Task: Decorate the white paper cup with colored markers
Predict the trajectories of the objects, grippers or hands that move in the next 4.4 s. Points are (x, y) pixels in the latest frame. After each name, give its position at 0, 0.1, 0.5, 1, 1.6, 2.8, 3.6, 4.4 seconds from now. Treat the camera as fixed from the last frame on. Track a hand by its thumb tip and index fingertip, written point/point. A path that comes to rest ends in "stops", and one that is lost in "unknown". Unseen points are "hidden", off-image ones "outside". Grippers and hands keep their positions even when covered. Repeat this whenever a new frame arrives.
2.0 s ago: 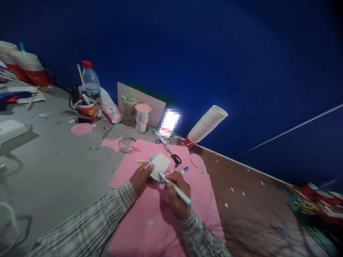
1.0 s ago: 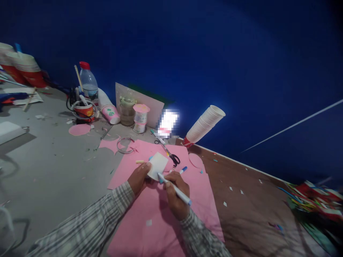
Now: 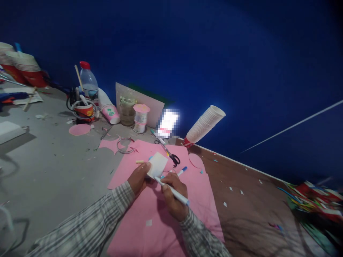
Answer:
white marker with light blue end: (172, 191) (175, 187) (172, 190) (172, 190) (178, 185) hidden (180, 183) (178, 184)
right hand: (167, 183)/(161, 183) (168, 182)/(162, 182) (167, 183)/(162, 183) (167, 183)/(161, 183) (172, 179)/(167, 177) unknown

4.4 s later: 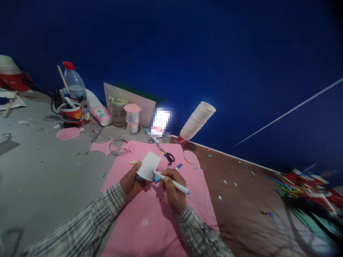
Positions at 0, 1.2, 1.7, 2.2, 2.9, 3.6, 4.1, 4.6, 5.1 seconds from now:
white marker with light blue end: (171, 182) (170, 188) (166, 189) (167, 188) (163, 191) (163, 191) (170, 184) (169, 185) (166, 186)
right hand: (166, 177)/(161, 176) (164, 182)/(159, 179) (160, 184)/(154, 182) (161, 184)/(155, 183) (159, 184)/(153, 182) (156, 184)/(150, 183) (163, 179)/(158, 178) stops

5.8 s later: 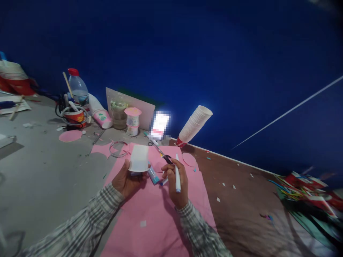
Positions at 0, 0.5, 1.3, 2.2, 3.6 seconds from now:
white marker with light blue end: (177, 173) (164, 191) (162, 189) (168, 181) (170, 186)
right hand: (171, 170)/(172, 160) (155, 188)/(153, 177) (153, 186)/(155, 178) (160, 179)/(163, 171) (169, 185)/(162, 173)

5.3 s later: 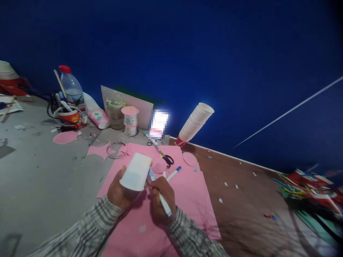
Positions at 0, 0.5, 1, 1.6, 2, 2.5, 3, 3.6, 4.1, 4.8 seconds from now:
white paper cup: (136, 172) (148, 189) (140, 175) (133, 160) (142, 167) (145, 171) (147, 174) (149, 175) (144, 179) (138, 186)
white marker with light blue end: (161, 198) (165, 202) (162, 194) (172, 167) hidden hidden hidden hidden (174, 165) (174, 165)
white marker with green end: (152, 141) (152, 141) (152, 141) (152, 141) (152, 141) (152, 141) (152, 141) (155, 141) (180, 150) (170, 159)
green marker cap: (145, 133) (145, 133) (145, 133) (145, 133) (145, 133) (145, 133) (145, 133) (153, 140) (166, 150) (154, 163)
left hand: (125, 166)/(141, 164) (138, 182)/(148, 171) (125, 167)/(139, 163) (122, 160)/(139, 161) (139, 172)/(141, 160) (140, 177)/(144, 160) (144, 183)/(147, 163) (145, 186)/(147, 163) unknown
right hand: (156, 189)/(148, 189) (157, 187)/(146, 183) (157, 184)/(150, 182) (175, 167)/(171, 155) (158, 147)/(158, 143) (155, 140)/(156, 138) (155, 143)/(155, 141) (157, 136)/(157, 134) (195, 150)/(192, 155) (184, 153)/(184, 157)

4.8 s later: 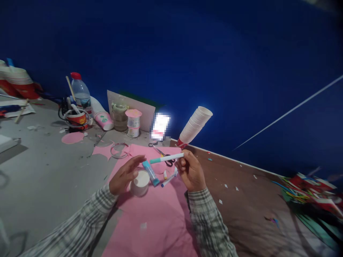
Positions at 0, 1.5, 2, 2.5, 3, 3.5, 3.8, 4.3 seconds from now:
white marker with green end: (170, 158) (164, 174) (163, 173) (163, 176) (163, 175) (197, 154) (154, 177) (159, 175)
green marker cap: (155, 161) (143, 177) (143, 175) (141, 183) (142, 185) (128, 165) (122, 157) hidden
left hand: (138, 174)/(143, 157) (142, 179)/(143, 180) (144, 178)/(146, 172) (145, 186)/(139, 185) (146, 190)/(140, 190) unknown
right hand: (184, 153)/(184, 157) (156, 174)/(151, 174) (158, 172)/(152, 172) (158, 173)/(151, 177) (158, 174)/(150, 179) (202, 152)/(197, 146) (145, 181)/(147, 171) (144, 181)/(151, 170)

